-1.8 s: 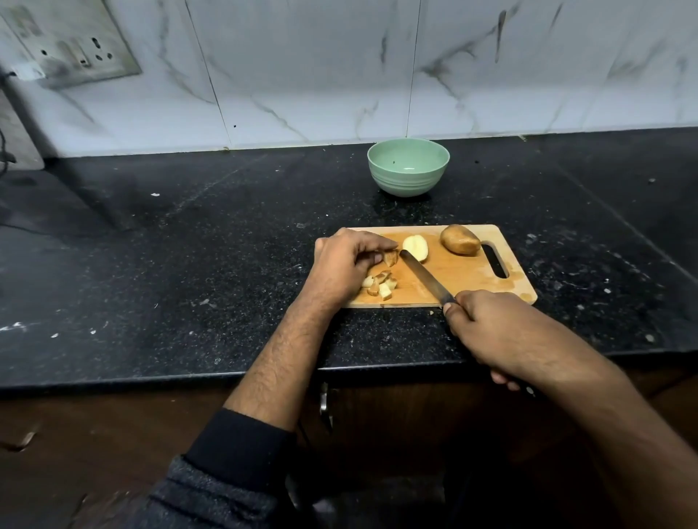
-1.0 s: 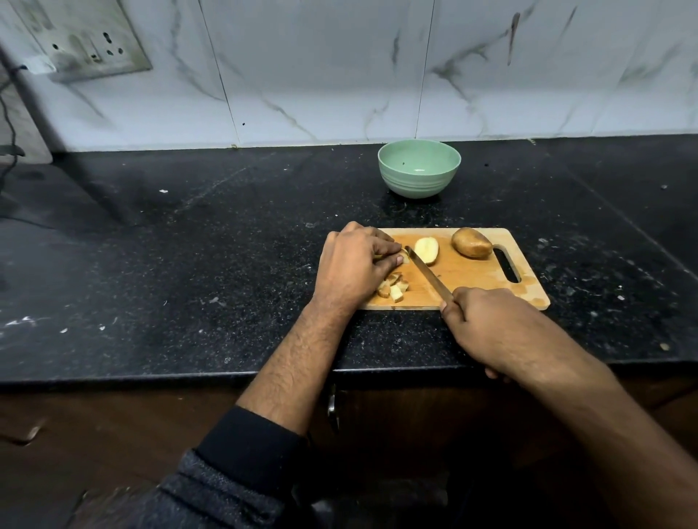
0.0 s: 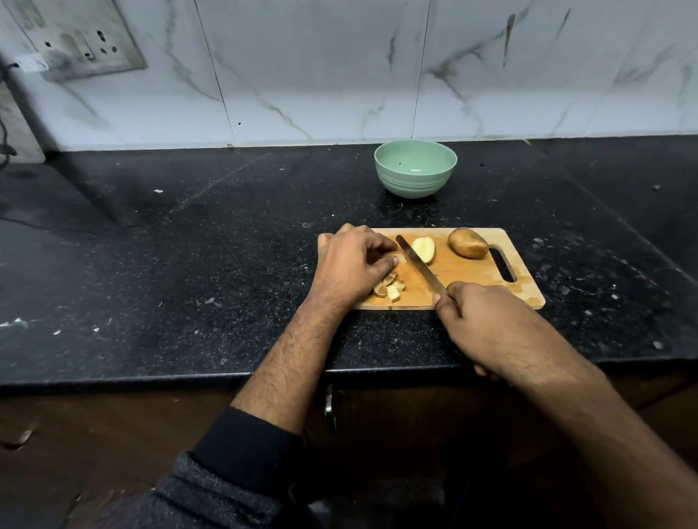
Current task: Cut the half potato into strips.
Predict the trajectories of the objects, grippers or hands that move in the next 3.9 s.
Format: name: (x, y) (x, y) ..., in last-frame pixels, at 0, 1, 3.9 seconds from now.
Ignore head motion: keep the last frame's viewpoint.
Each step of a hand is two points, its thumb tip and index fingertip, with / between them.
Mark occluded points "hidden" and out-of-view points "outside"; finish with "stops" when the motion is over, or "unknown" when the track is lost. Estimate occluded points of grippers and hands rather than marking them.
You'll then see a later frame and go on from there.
kitchen knife with black handle: (429, 276) (420, 277) (414, 283)
left hand: (398, 253)/(395, 239) (398, 253)/(395, 247) (383, 262)/(382, 261)
right hand: (430, 289)/(442, 311) (424, 289)/(429, 305) (433, 301)/(449, 329)

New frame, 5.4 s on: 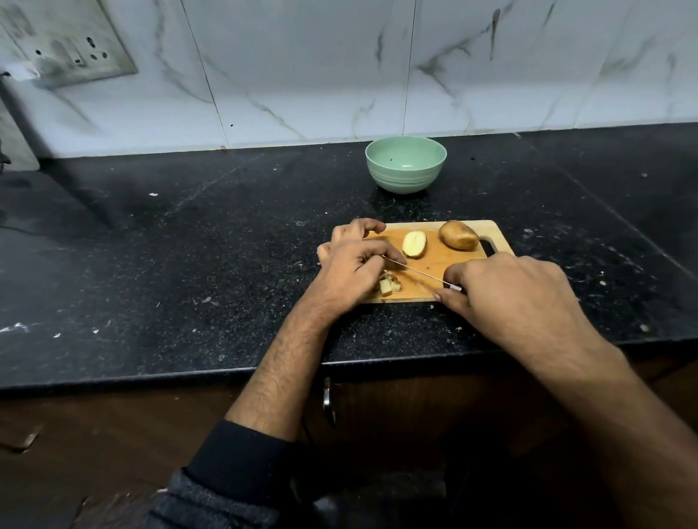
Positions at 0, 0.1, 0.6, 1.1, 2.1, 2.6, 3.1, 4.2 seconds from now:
kitchen knife with black handle: (434, 278) (440, 277) (454, 269) (445, 292) (414, 278) (432, 271) (437, 268) (441, 276)
pile of diced potato cubes: (388, 284) (388, 284) (388, 284) (375, 271) (376, 259) stops
left hand: (376, 259)/(406, 262) (376, 257)/(405, 257) (367, 246)/(395, 242) (349, 222)/(363, 224) (332, 217)/(346, 225) (352, 225)/(358, 224) (350, 247)/(349, 247) (356, 252)/(368, 244)
right hand: (429, 284)/(445, 286) (440, 287)/(461, 287) (453, 288)/(466, 282) (479, 290)/(489, 303) (441, 277)/(450, 287) (456, 272)/(467, 287) (463, 273)/(476, 291) (468, 280)/(475, 295)

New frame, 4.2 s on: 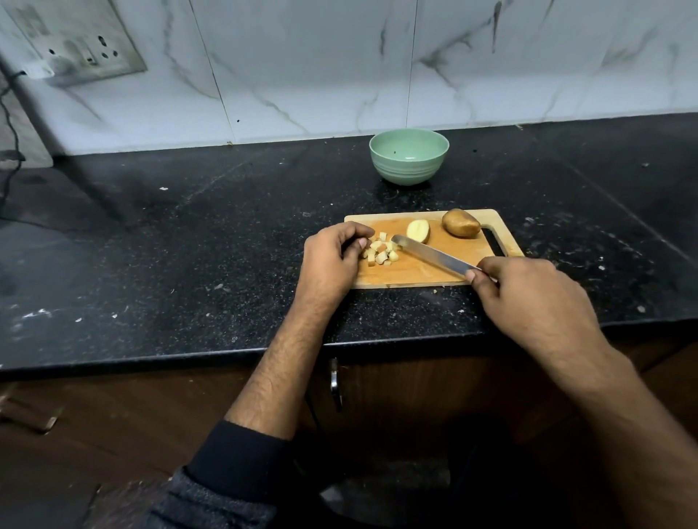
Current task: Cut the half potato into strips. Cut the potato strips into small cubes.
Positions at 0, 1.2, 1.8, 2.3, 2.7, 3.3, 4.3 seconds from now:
kitchen knife with black handle: (444, 261) (488, 246) (479, 268) (466, 265) (461, 271) (473, 299) (459, 274)
half potato: (418, 230) (419, 230) (425, 260) (434, 259) stops
left hand: (361, 239)/(373, 232) (431, 239)/(431, 214) (442, 263)/(419, 249) (438, 261)/(432, 242) (436, 259)/(429, 241) (435, 259)/(432, 237) (436, 258)/(425, 243)
right hand: (469, 264)/(476, 278) (491, 278)/(491, 275) (484, 298)/(490, 298) (473, 288)/(475, 289) (462, 285)/(476, 300) (498, 322)/(509, 335) (470, 296)/(473, 306)

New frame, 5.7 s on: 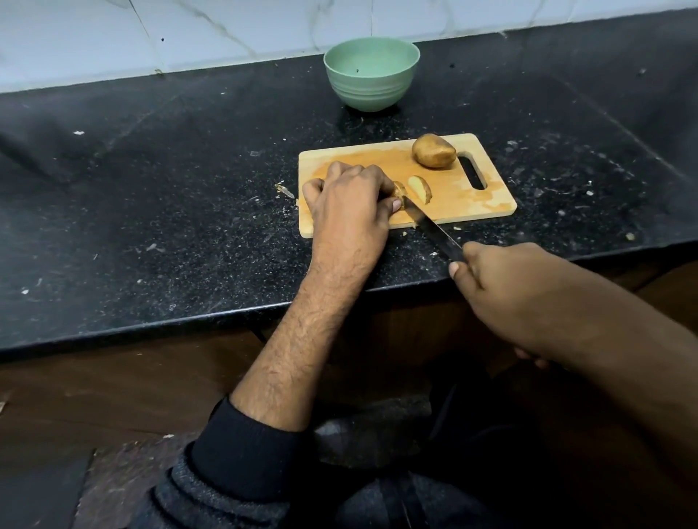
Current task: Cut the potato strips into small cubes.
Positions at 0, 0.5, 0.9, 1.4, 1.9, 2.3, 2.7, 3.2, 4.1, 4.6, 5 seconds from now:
kitchen knife with black handle: (435, 232) (417, 208) (432, 212) (455, 218) (451, 215) (438, 217) (436, 217) (432, 218) (445, 194) (429, 205) (429, 206)
left hand: (398, 194)/(391, 186) (394, 192)/(390, 188) (388, 193)/(392, 193) (400, 189)/(399, 183) (407, 203)/(392, 160) (410, 201)/(389, 154) (416, 199)/(387, 144) (410, 198)/(399, 177) (411, 196)/(394, 176) (408, 196)/(393, 186) (409, 195)/(396, 188)
right hand: (451, 258)/(463, 278) (427, 237)/(441, 247) unknown

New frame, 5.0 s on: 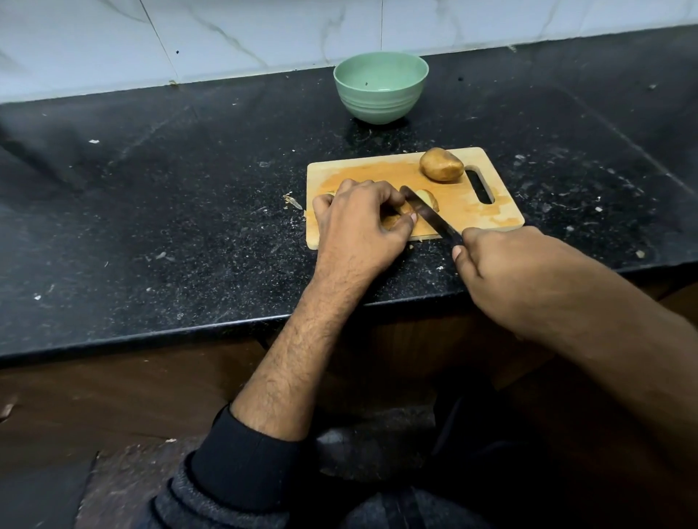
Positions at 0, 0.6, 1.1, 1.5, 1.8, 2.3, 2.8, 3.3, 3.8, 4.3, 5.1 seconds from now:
kitchen knife with black handle: (436, 221) (446, 244) (442, 214) (431, 219) (428, 213) (434, 232) (468, 228) (473, 229) (459, 226) (445, 225) (431, 221)
half potato: (398, 214) (399, 213) (397, 213) (395, 216) (397, 216) (398, 214) (402, 213) (417, 210) (411, 209) (406, 208) (405, 209)
left hand: (416, 209)/(404, 202) (414, 207)/(403, 199) (416, 214)/(398, 191) (416, 211)/(401, 203) (416, 213)/(400, 207) (413, 210)/(402, 202) (413, 212)/(399, 199) (418, 213)/(431, 199) (422, 199)/(404, 189) (412, 203)/(403, 195) (413, 204)/(407, 198)
right hand: (449, 243)/(463, 259) (472, 263)/(477, 282) (459, 233)/(465, 256) (451, 240)/(463, 261) (447, 232)/(457, 246) (449, 256)/(451, 256) (481, 254)/(501, 286) (483, 254)/(498, 280) (466, 248)/(478, 274) (454, 252)/(467, 274) (451, 246)/(459, 264)

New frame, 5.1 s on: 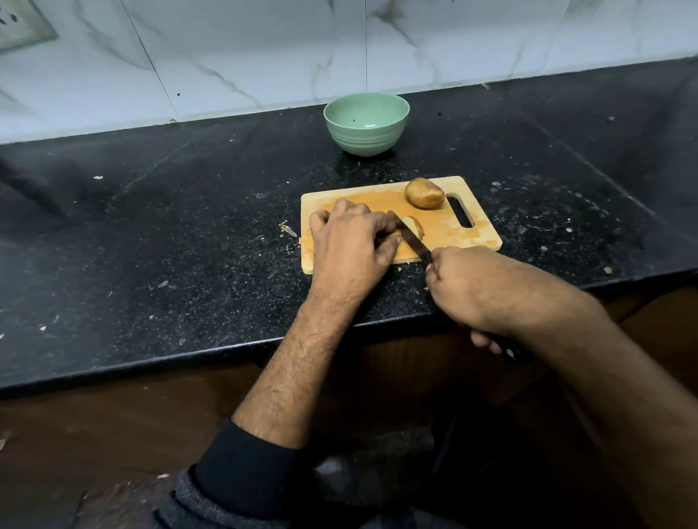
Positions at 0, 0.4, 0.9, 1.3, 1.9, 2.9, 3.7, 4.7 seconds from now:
kitchen knife with black handle: (417, 244) (425, 259) (414, 249) (402, 240) (423, 273) (407, 249) (417, 252) (421, 245)
half potato: (393, 235) (393, 236) (385, 237) (383, 238) (389, 236) (375, 230) (386, 235) (381, 236)
left hand: (399, 229)/(394, 224) (399, 227)/(393, 223) (391, 234)/(382, 224) (386, 235)/(384, 232) (381, 232)/(379, 221) (353, 214)/(356, 198) (376, 222)/(371, 219) (366, 210)/(374, 207)
right hand: (436, 267)/(445, 284) (444, 297)/(447, 304) (426, 271)/(435, 290) (411, 266)/(418, 274) (441, 295)/(449, 312) (421, 271)/(429, 287) (425, 274)/(439, 293) (424, 268)/(440, 285)

